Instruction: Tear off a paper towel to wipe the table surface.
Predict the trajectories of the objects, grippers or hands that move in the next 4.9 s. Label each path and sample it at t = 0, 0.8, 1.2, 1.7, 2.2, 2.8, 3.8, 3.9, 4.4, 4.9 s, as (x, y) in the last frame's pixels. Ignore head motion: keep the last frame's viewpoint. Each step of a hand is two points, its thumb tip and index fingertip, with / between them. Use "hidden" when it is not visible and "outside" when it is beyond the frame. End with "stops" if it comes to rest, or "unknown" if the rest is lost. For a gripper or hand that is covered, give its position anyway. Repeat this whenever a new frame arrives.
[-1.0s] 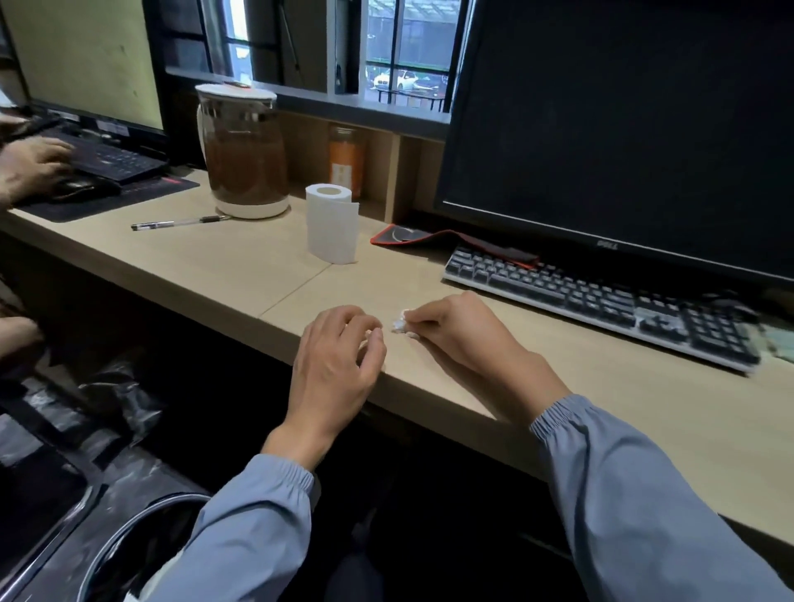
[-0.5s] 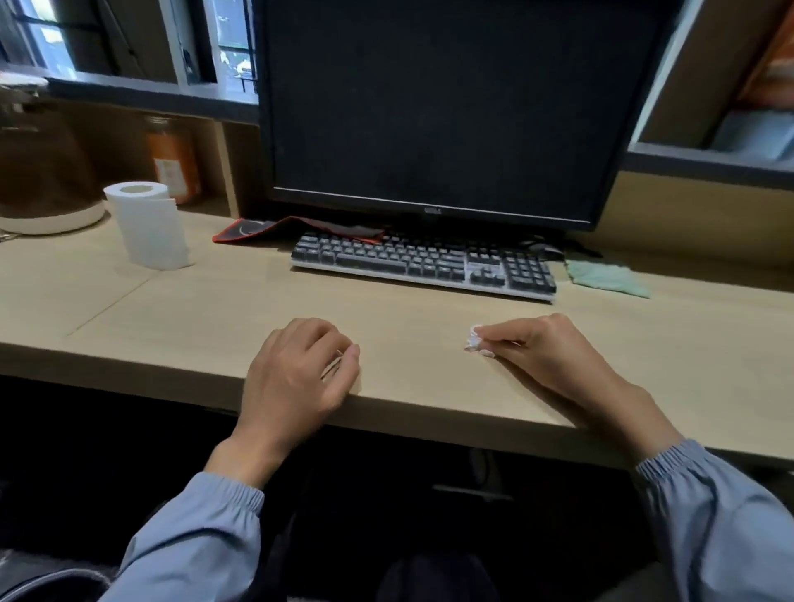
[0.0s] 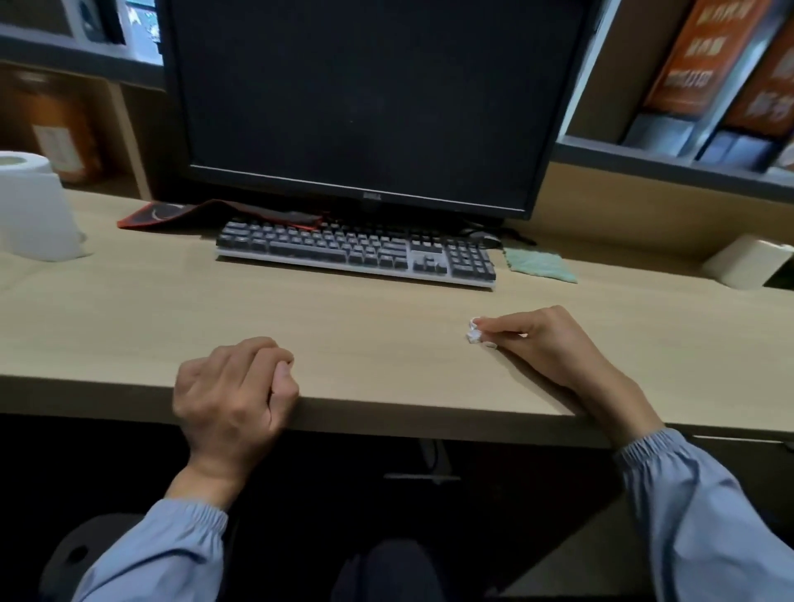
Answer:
small crumpled white paper wad: (475, 333) (122, 302) (46, 292) (268, 282) (455, 296) (483, 327) (497, 372) (498, 344) (505, 276) (557, 287)
left hand: (269, 354)/(278, 358) (284, 368)/(283, 365) (278, 371)/(274, 376) (273, 366)/(281, 361) (285, 352)/(277, 368) (342, 319)/(336, 322) (344, 332)/(333, 324) stops
right hand: (487, 342)/(476, 323) (139, 297)/(128, 290) (67, 293)/(64, 285) (283, 286)/(273, 277) (468, 303)/(456, 292) (497, 337)/(482, 320) (512, 382)/(498, 358) (510, 353)/(499, 335) (518, 274)/(516, 283) (564, 284)/(567, 291)

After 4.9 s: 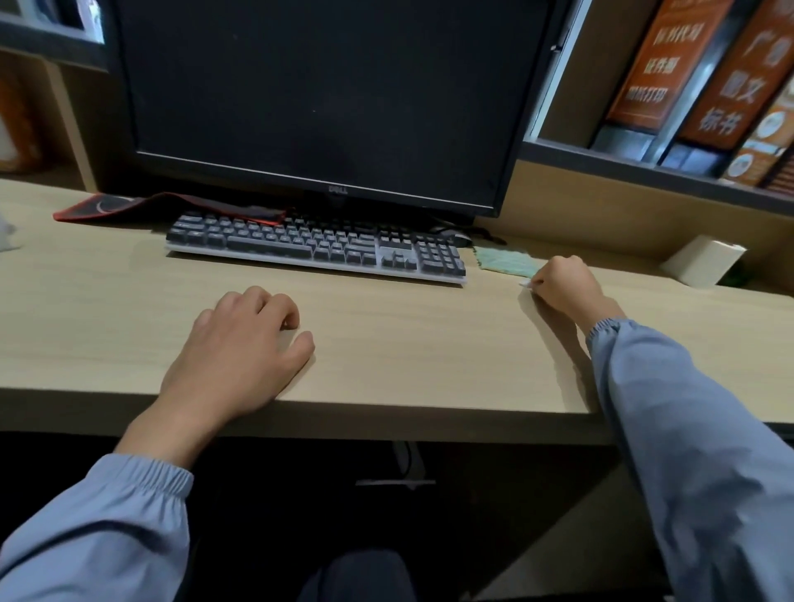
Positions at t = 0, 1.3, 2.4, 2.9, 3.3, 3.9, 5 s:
small crumpled white paper wad: (527, 284) (509, 289) (468, 284) (502, 370) (469, 306) (432, 367) (1, 489)
left hand: (308, 325)/(295, 317) (309, 329)/(295, 320) (310, 327)/(297, 318) (308, 327)/(296, 319) (309, 325)/(298, 316) (305, 328)/(296, 319) (7, 497)/(25, 471)
right hand: (534, 281)/(536, 288) (519, 289)/(517, 294) (481, 282)/(476, 288) (507, 380)/(514, 396) (480, 303)/(476, 317) (447, 363)/(469, 387) (16, 504)/(12, 481)

